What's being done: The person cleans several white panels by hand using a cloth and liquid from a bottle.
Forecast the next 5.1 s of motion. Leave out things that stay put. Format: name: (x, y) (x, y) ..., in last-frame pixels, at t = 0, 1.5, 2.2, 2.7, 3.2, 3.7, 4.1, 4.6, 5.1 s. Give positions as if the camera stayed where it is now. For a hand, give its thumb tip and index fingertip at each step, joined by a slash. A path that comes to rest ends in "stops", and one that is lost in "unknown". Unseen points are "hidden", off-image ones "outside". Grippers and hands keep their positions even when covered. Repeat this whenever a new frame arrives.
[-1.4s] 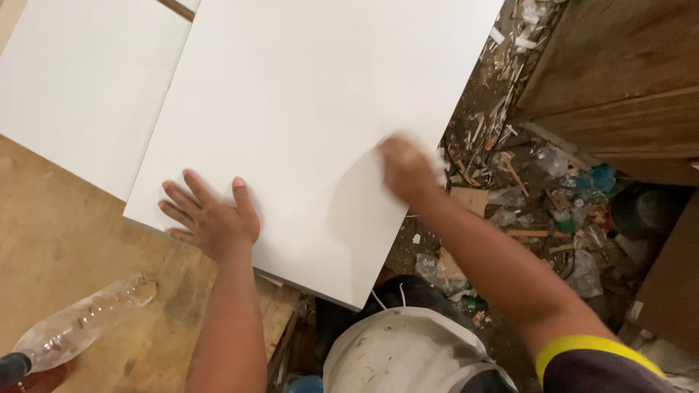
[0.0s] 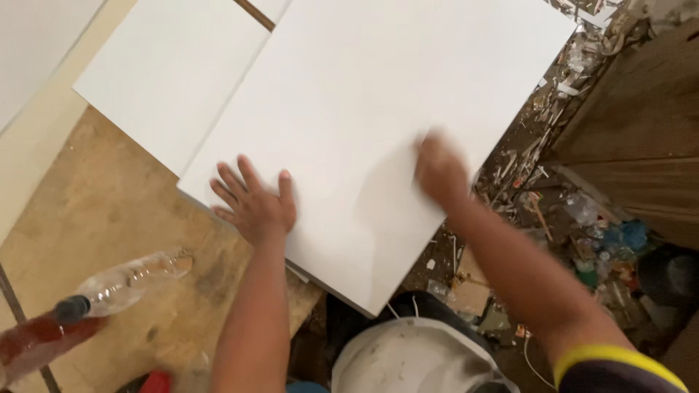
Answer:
small white cloth: (424, 140) (424, 367) (404, 380) outside outside outside outside outside outside
left hand: (286, 177)/(240, 160) (400, 295)/(399, 250) (382, 384)/(391, 350) outside/(359, 392) outside outside outside outside/(346, 385) (341, 372)/(335, 361)
right hand: (426, 159)/(421, 148) (420, 363)/(423, 354) (401, 371)/(411, 350) outside/(378, 374) outside outside outside outside/(377, 388) outside

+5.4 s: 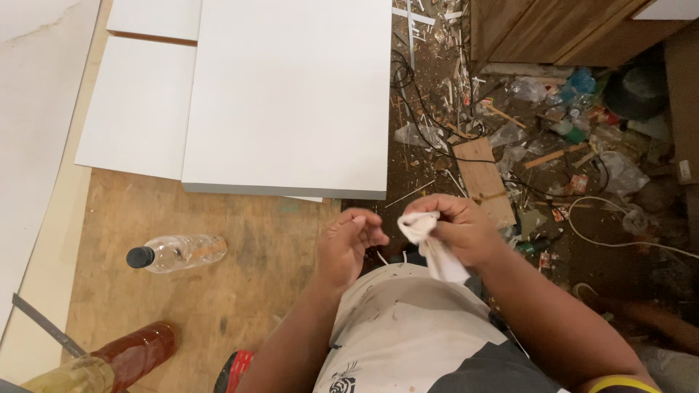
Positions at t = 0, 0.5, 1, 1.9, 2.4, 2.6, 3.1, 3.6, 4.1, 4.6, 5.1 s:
small white cloth: (428, 240) (416, 233) (429, 232) (439, 218) (433, 216) (425, 220) (423, 230) (426, 227) (422, 225) (392, 150) (372, 184)
clear plastic bottle with black cap: (179, 252) (179, 252) (179, 252) (179, 252) (302, 207) (342, 228) (354, 224) (351, 222) (347, 223) (242, 214) (197, 253)
left hand: (369, 223)/(379, 218) (400, 225)/(395, 219) (393, 231)/(391, 220) (226, 253)/(181, 278) (319, 227)/(284, 199) (366, 251)/(349, 211) (372, 244)/(353, 217) (369, 242)/(348, 216) (366, 241)/(346, 217) (274, 215)/(236, 212) (229, 244)/(192, 252)
right hand: (422, 230)/(411, 221) (403, 218)/(403, 217) (419, 223)/(407, 203) (432, 205)/(428, 196) (427, 201)/(425, 189) (421, 210)/(419, 196) (425, 219)/(419, 201) (428, 218)/(423, 200) (420, 216)/(417, 197) (389, 158)/(389, 153) (377, 181)/(367, 176)

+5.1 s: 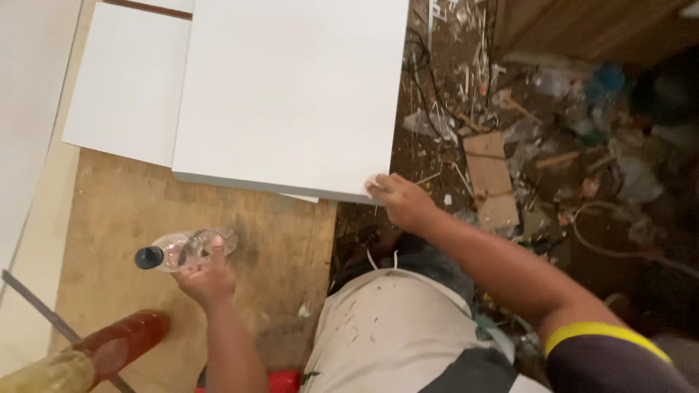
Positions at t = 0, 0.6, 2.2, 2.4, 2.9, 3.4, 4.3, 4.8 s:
small white cloth: (375, 186) (395, 73) (254, 97) hidden hidden hidden hidden hidden
clear plastic bottle with black cap: (188, 249) (210, 254) stops
left hand: (222, 238)/(183, 244) (358, 201)/(328, 180) (285, 197)/(265, 195) (288, 196)/(267, 194) (286, 189)/(265, 190) (300, 173)/(262, 188) (378, 122)/(334, 113) (297, 124)/(258, 140)
right hand: (380, 184)/(369, 176) (393, 87)/(392, 89) (276, 105)/(275, 99) (374, 167)/(373, 173) (338, 174)/(325, 185) (329, 126)/(327, 127) (386, 23)/(390, 27) outside

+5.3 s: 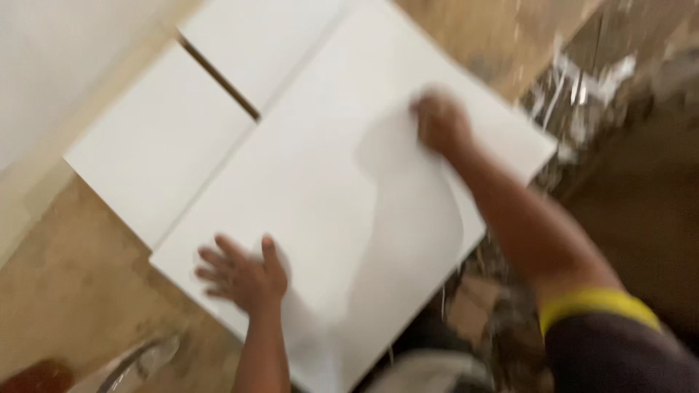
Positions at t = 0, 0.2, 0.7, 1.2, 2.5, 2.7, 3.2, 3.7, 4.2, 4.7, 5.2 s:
right hand: (425, 118)/(414, 121) (421, 120)/(417, 123) (428, 112)/(418, 115) (430, 113)/(422, 116) (406, 125)/(398, 121) (403, 141)/(393, 135) (429, 116)/(422, 116) (419, 128)/(412, 128) (427, 156)/(417, 142) (465, 143)/(460, 153) (462, 146)/(458, 149)

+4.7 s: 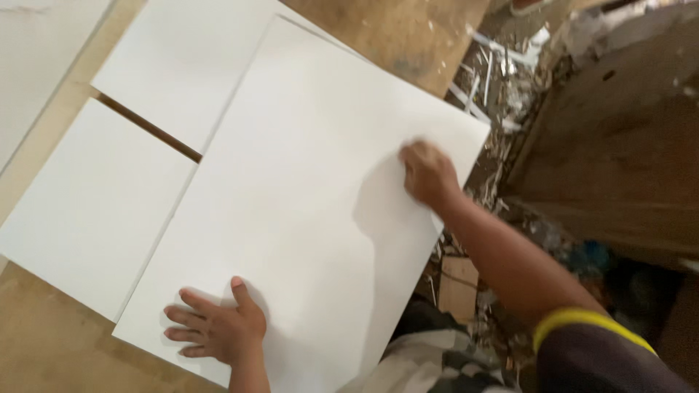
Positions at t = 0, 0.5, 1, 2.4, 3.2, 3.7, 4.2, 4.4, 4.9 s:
right hand: (413, 144)/(411, 154) (411, 146)/(408, 150) (393, 196)/(378, 197) (301, 66)/(296, 69) (303, 57)/(295, 60) (290, 77)/(288, 71) (458, 156)/(447, 145) (414, 223)/(407, 224) (438, 155)/(430, 157)

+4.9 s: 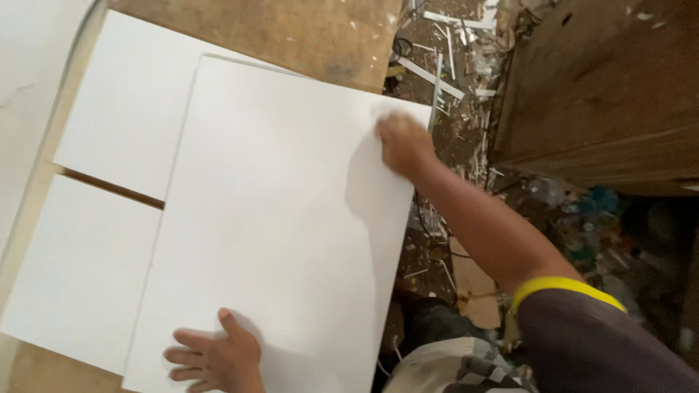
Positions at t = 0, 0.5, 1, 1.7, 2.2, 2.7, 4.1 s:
small white cloth: hidden hidden hidden (393, 136) (451, 91) (493, 289) (390, 348)
left hand: (223, 310)/(179, 337) (223, 310)/(181, 336) (225, 312)/(182, 339) (225, 314)/(180, 340) (229, 288)/(176, 307) (396, 158)/(363, 121) (320, 324)/(274, 305)
right hand: (389, 139)/(382, 142) (399, 155)/(398, 159) (382, 136)/(384, 138) (398, 145)/(399, 153) (451, 104)/(455, 109) (493, 278)/(494, 282) (397, 345)/(387, 340)

